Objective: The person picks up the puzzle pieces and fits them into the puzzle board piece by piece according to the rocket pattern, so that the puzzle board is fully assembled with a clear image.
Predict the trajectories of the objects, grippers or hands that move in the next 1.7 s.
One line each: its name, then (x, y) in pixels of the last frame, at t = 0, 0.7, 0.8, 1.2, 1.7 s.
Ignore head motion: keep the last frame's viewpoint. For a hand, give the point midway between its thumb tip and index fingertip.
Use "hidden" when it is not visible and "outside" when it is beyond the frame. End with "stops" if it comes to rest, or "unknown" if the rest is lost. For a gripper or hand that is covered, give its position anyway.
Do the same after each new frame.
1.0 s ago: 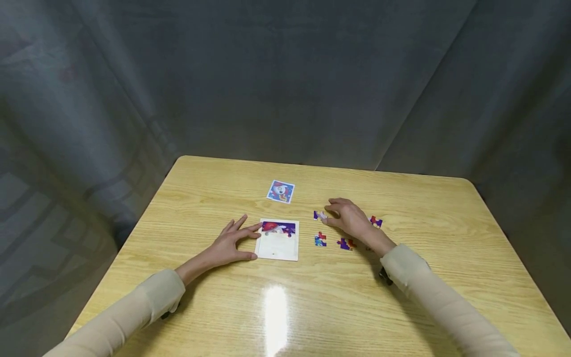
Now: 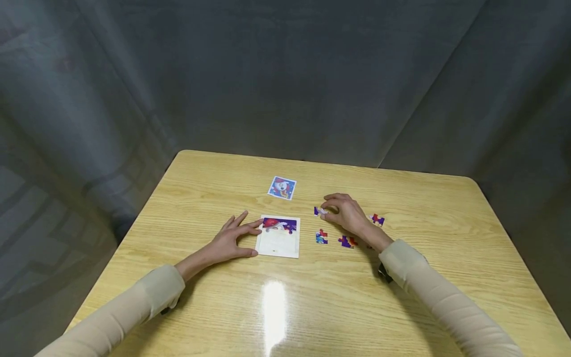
purple and white puzzle piece: (320, 212) (318, 213) (316, 213) (306, 215) (298, 221)
right hand: (325, 214) (322, 216) (319, 216) (309, 218) (301, 222)

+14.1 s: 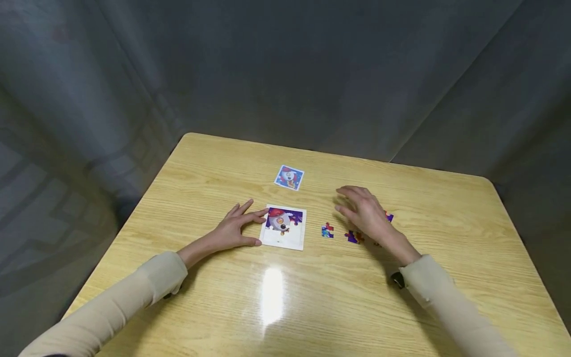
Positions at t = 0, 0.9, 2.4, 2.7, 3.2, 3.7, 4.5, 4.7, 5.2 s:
red and purple puzzle piece: (389, 216) (389, 216) (388, 213) (389, 211) (373, 209) (353, 215) (330, 218) (320, 219) (298, 226)
right hand: (341, 201) (392, 216) (397, 217) (401, 214) (384, 213) (363, 220) (338, 221) (327, 222) (304, 229)

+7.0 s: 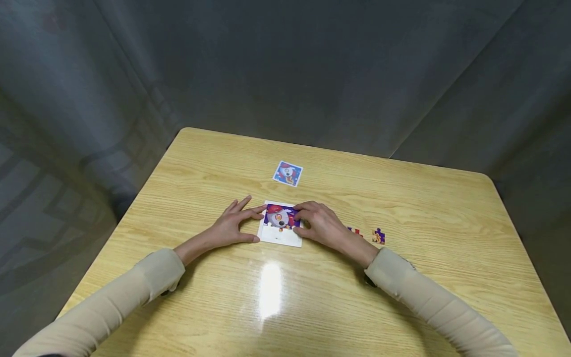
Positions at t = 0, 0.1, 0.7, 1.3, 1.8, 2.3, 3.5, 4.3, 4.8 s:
blue and red puzzle piece: (325, 228) (325, 228) (325, 228) (325, 228) (326, 227) (323, 224) (322, 221) (295, 228) (283, 230)
right hand: (297, 227) (297, 227) (295, 225) (325, 226) (330, 228) (328, 229) (328, 226) (300, 233) (288, 235)

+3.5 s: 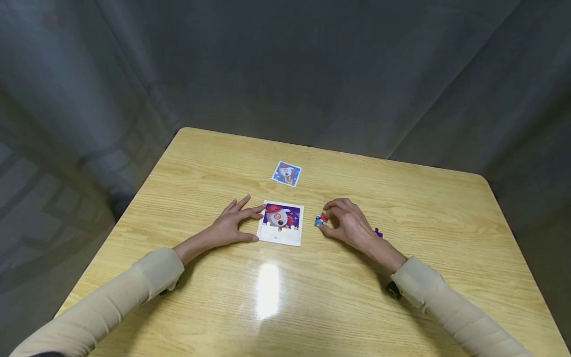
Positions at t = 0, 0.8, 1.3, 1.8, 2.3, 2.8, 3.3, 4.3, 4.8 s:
blue and red puzzle piece: (321, 220) (295, 227) (283, 229) (275, 230) (269, 231) stops
right hand: (326, 225) (300, 232) (287, 235) (279, 235) (275, 235) stops

